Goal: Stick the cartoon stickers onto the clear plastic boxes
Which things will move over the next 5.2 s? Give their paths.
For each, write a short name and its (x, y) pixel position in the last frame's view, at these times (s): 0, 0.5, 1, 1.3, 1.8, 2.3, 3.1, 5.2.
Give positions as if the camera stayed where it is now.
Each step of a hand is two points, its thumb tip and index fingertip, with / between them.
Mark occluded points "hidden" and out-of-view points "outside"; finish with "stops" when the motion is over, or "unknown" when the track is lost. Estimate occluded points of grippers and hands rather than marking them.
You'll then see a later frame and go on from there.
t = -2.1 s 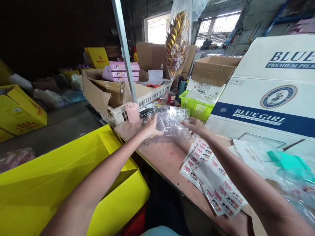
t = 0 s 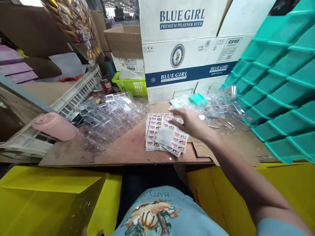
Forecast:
partly used cartoon sticker sheet: (170, 137) (171, 137) (165, 146) (161, 140) (160, 144) (147, 137) stops
pink cartoon sticker: hidden hidden hidden hidden (155, 124) (158, 122) (151, 97) (159, 99)
right hand: (169, 123)/(168, 113) (179, 147)/(179, 149) (167, 131)/(166, 123) (163, 119)/(162, 113) (155, 123)/(155, 126) (165, 124)/(162, 123) (146, 103)/(150, 92) (160, 99)/(162, 98)

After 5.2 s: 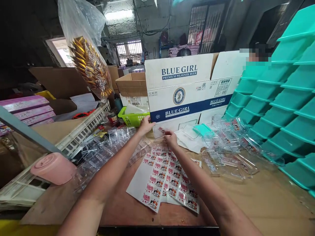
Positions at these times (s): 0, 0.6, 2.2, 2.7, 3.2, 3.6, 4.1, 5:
clear plastic box: (157, 136) (157, 140) (161, 140) stops
left hand: (157, 123)/(155, 116) (159, 124)/(157, 124) (157, 129)/(155, 129) unknown
right hand: (164, 131)/(165, 130) (162, 131)/(162, 132) (168, 132)/(167, 130) (170, 136)/(165, 130) (170, 135)/(165, 130) (167, 131)/(167, 131) stops

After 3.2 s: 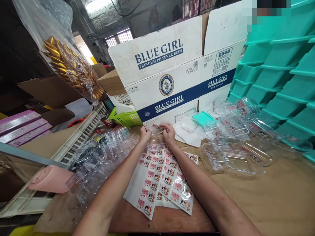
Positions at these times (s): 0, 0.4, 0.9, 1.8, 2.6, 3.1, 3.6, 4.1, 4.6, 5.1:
clear plastic box: (157, 137) (156, 137) (156, 138) (155, 138) (151, 139) (151, 139) (152, 139) (140, 165) (150, 150) (162, 175)
pink cartoon sticker: (156, 127) (156, 126) (156, 126) (157, 126) (151, 129) (149, 129) (177, 125) (160, 153) (179, 154) (192, 139)
left hand: (150, 124)/(150, 124) (152, 127)/(150, 124) (152, 128)/(151, 125) (154, 127)/(151, 126) (154, 131)/(152, 127) (153, 128)/(153, 127) (149, 129)/(149, 124) (151, 180)/(155, 156) (155, 155)/(153, 145) (163, 183)/(170, 174)
right hand: (165, 130)/(159, 126) (162, 126)/(162, 126) (162, 127)/(162, 128) (161, 127)/(162, 130) (154, 129)/(155, 130) (153, 129)/(153, 131) (179, 121)/(181, 125) (158, 159)/(159, 150) (188, 165)/(186, 157) (167, 180)/(189, 143)

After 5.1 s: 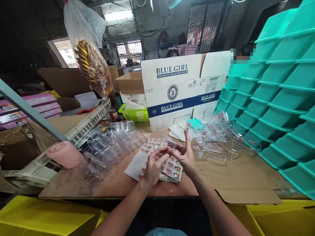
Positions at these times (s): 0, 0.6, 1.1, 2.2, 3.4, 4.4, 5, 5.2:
clear plastic box: (165, 149) (157, 166) (157, 166) (156, 164) (155, 164) (154, 163) (160, 160) (195, 172)
pink cartoon sticker: (188, 127) (165, 159) (159, 165) (157, 164) (156, 164) (155, 163) (161, 164) (197, 173)
left hand: (166, 151)/(171, 148) (157, 164)/(155, 156) (160, 168)/(159, 164) (159, 168)/(158, 162) (158, 167)/(158, 161) (153, 160)/(155, 162) (159, 160)/(161, 159) (165, 162)/(168, 161)
right hand: (169, 149)/(185, 133) (181, 183)/(170, 161) (175, 185)/(166, 168) (170, 182)/(164, 167) (168, 179)/(164, 165) (162, 174)/(161, 166) (168, 173)/(172, 151) (194, 174)/(197, 153)

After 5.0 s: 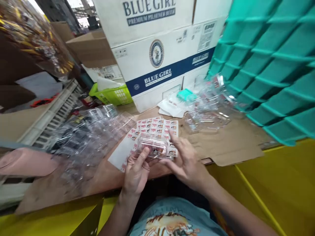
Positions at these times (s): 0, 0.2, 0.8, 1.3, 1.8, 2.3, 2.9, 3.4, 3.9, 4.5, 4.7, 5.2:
partly used cartoon sticker sheet: (128, 151) (128, 151) (124, 153) (143, 151) (154, 150) (156, 148) (155, 151) (156, 148) (152, 154) stops
clear plastic box: (153, 146) (192, 150) (227, 137) stops
pink cartoon sticker: (154, 150) (194, 151) (228, 141) stops
pink cartoon sticker: hidden hidden hidden (137, 135) (149, 131) (149, 132) (150, 132) (164, 117) (152, 121) (131, 106) (114, 106) (149, 105)
clear plastic box: hidden hidden hidden hidden hidden hidden hidden hidden hidden (122, 125) (120, 125) (138, 128)
left hand: (150, 149)/(153, 145) (158, 150)/(161, 147) (135, 155)/(139, 152) (133, 144)/(131, 139) (147, 134)/(149, 134) (148, 136)/(148, 134) (148, 134)/(147, 133) (144, 134)/(143, 131) (152, 138)/(152, 125) (127, 132)/(132, 127) (126, 136)/(131, 127) (141, 139)/(140, 129)
right hand: (164, 159)/(164, 134) (192, 154)/(194, 130) (150, 138)/(152, 133) (145, 132)/(141, 127) (149, 133)/(148, 131) (148, 134)/(146, 135) (149, 133)/(147, 135) (166, 112)/(164, 116) (159, 121)/(157, 120) (137, 125)/(126, 104) (130, 130)/(112, 107) (143, 121)/(152, 106)

